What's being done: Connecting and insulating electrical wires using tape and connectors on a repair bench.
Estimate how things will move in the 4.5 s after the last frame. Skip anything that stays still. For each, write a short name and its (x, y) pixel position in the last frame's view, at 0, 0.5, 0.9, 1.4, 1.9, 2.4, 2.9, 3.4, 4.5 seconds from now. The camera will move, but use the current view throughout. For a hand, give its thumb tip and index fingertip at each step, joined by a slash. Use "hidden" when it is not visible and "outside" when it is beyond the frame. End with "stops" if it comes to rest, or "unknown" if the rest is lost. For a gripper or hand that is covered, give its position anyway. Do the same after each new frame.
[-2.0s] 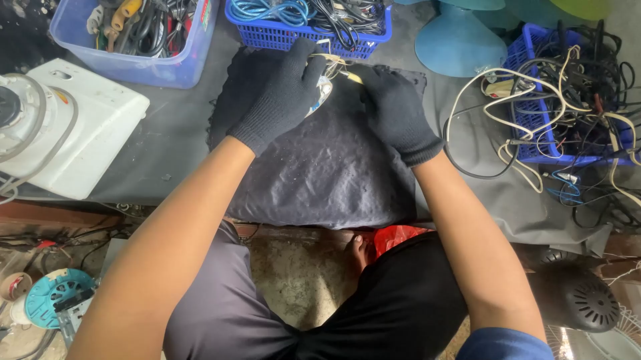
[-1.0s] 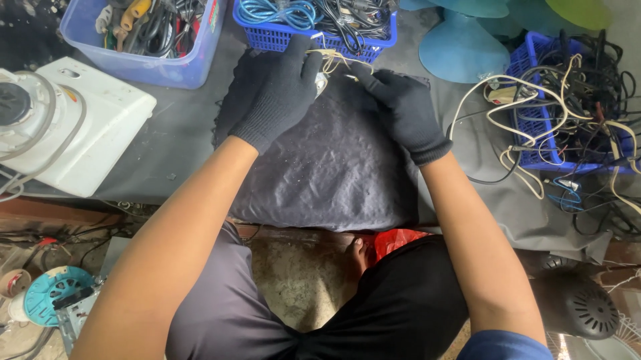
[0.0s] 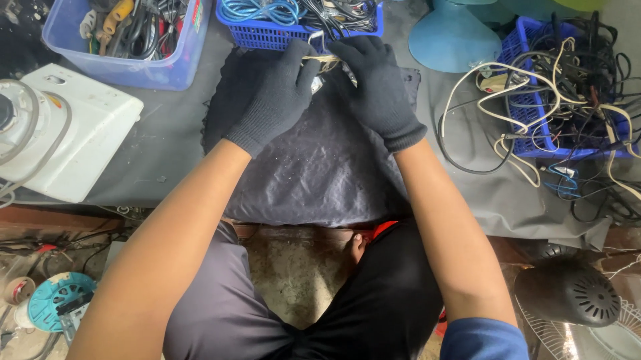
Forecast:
white earphone cable bundle: (322, 60) (348, 34) (347, 36) (332, 60) (327, 65) (324, 66) (322, 63) (316, 67) (327, 70)
left hand: (313, 62)/(310, 60) (322, 88)/(319, 36) (332, 102)/(329, 82) (319, 65)/(323, 51) (310, 67)/(307, 71) (317, 68)/(309, 75) (323, 68)/(322, 67) (312, 70)/(318, 66) (312, 58)/(319, 60)
right hand: (336, 73)/(326, 46) (374, 48)/(375, 52) (368, 50)/(367, 60) (344, 67)/(341, 71) (326, 70)/(317, 58) (329, 68)/(322, 59) (330, 65)/(335, 58) (326, 64)/(333, 69) (330, 61)/(330, 66)

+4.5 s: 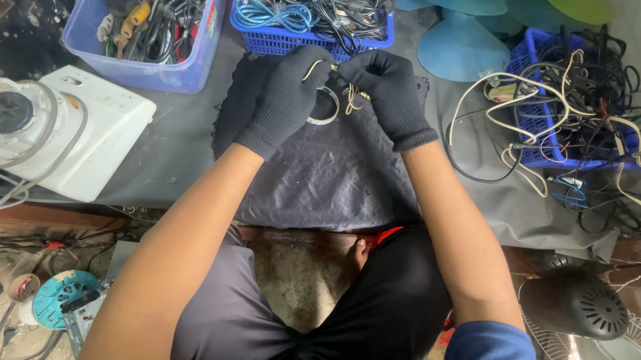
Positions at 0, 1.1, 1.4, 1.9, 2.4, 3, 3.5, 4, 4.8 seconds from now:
white earphone cable bundle: (339, 76) (337, 77) (333, 77) (348, 26) outside outside (333, 5) outside outside
left hand: (324, 64)/(331, 66) (326, 70)/(332, 73) (318, 72)/(322, 81) (332, 39)/(336, 34) (332, 23)/(343, 7) (329, 18)/(332, 13) (326, 16)/(332, 10) (344, 13)/outside (347, 7)/outside
right hand: (342, 67)/(342, 72) (342, 70)/(345, 92) (344, 78)/(343, 91) (367, 26)/(367, 34) (375, 9)/outside (355, 10)/outside (350, 22)/outside (338, 20)/outside (350, 41)/outside

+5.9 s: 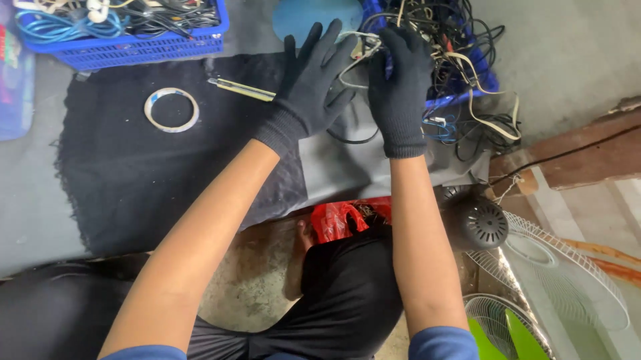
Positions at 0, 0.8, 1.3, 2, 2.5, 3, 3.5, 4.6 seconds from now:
black audio cable with red and cream plugs: (446, 42) (446, 42) (457, 61) (436, 80) (380, 66) (357, 102) (358, 112) (355, 94)
long white cable with connector: (359, 60) (393, 70) (389, 85) (414, 99) (426, 100) (366, 108) stops
left hand: (352, 92)/(355, 38) (400, 80)/(405, 43) (385, 55)/(398, 44) (378, 74)/(394, 69) (332, 39)/(380, 52) (306, 32)/(309, 76) (359, 40)/(361, 66) (358, 75)/(367, 80)
right hand: (382, 57)/(378, 32) (426, 59)/(425, 52) (422, 74)/(416, 69) (478, 81)/(484, 70) (365, 107)/(354, 101) (368, 102)/(376, 53) (372, 90)/(369, 79) (429, 55)/(408, 53)

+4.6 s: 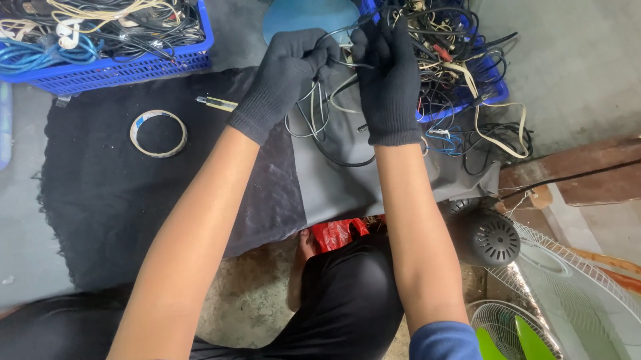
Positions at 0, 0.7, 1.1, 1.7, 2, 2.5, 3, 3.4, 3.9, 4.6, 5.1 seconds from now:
black audio cable with red and cream plugs: (322, 75) (303, 75) (302, 67) (304, 61) (303, 73) (302, 75) (295, 103) (290, 111) (278, 94) (203, 118) (172, 132)
long white cable with connector: (340, 88) (340, 88) (340, 88) (400, 72) (395, 74) stops
left hand: (326, 53)/(336, 58) outside/(301, 24) (281, 47)/(300, 46) (325, 34)/(297, 61) (299, 35)/(295, 69) (292, 24)/(276, 80) (315, 74)/(276, 94) (310, 93)/(264, 82) (275, 41)/(255, 66) (207, 61)/(167, 87) (151, 85)/(144, 113)
right hand: (400, 23)/(378, 23) (368, 31)/(361, 37) (383, 26)/(370, 28) (325, 74)/(313, 71) (393, 21)/(367, 3) (346, 25)/(322, 37) (346, 19)/(321, 34) (330, 26)/(310, 38) (297, 26)/(290, 30) (226, 88)/(222, 72) (223, 90)/(220, 88)

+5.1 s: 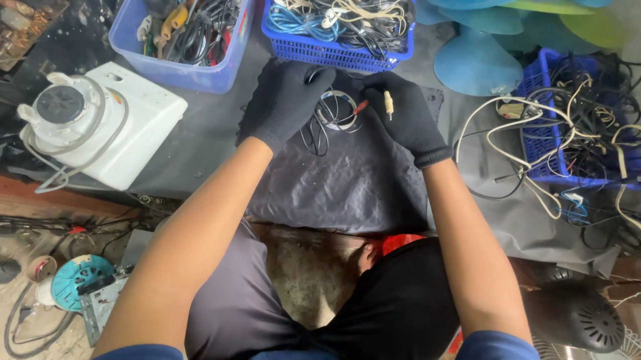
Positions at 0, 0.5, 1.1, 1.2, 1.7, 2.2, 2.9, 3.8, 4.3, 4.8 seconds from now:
black audio cable with red and cream plugs: (322, 112) (304, 99) (298, 105) (297, 103) (306, 87) (316, 111) (320, 86) (319, 86) (321, 86) (320, 99)
left hand: (327, 71)/(311, 92) (292, 69)/(288, 78) (291, 62)/(304, 77) (290, 64)/(303, 74) (300, 64)/(305, 30) (312, 71)/(315, 29) (316, 72)/(319, 52) (313, 75)/(323, 65) (313, 70)/(304, 96) (314, 76)/(299, 96)
right hand: (369, 88)/(363, 87) (356, 70)/(351, 71) (359, 55)/(348, 53) (357, 58)/(350, 44) (307, 73)/(312, 93) (307, 77)/(313, 101) (323, 61)/(325, 91) (329, 54)/(317, 64) (344, 50)/(332, 46) (324, 84)/(308, 59)

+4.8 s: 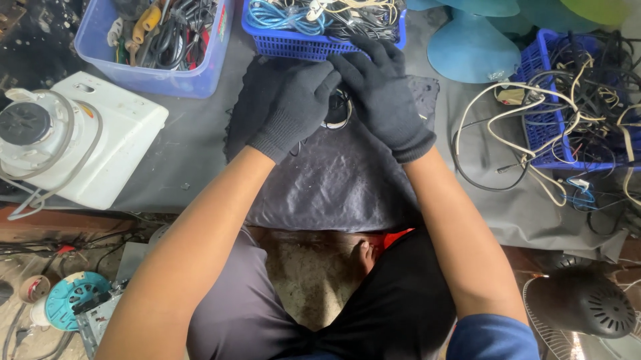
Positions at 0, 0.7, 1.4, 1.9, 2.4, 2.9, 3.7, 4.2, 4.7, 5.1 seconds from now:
black audio cable with red and cream plugs: (339, 98) (339, 99) (338, 92) (327, 89) (327, 94) (326, 100) (320, 118) (353, 93) (361, 99) (363, 96)
left hand: (335, 73)/(318, 93) (339, 73)/(333, 86) (334, 73)/(337, 77) (325, 62)/(333, 70) (332, 57)/(331, 60) (319, 64)/(319, 62) (311, 47)/(335, 66) (362, 102)/(345, 90) (361, 106)/(350, 119) (366, 109)/(352, 121)
right hand: (344, 83)/(330, 56) (351, 82)/(341, 68) (344, 81)/(343, 69) (387, 59)/(373, 54) (359, 70)/(354, 55) (328, 90)/(334, 68) (321, 89)/(316, 87) (384, 46)/(365, 55) (417, 38)/(405, 51) (419, 32)/(403, 53)

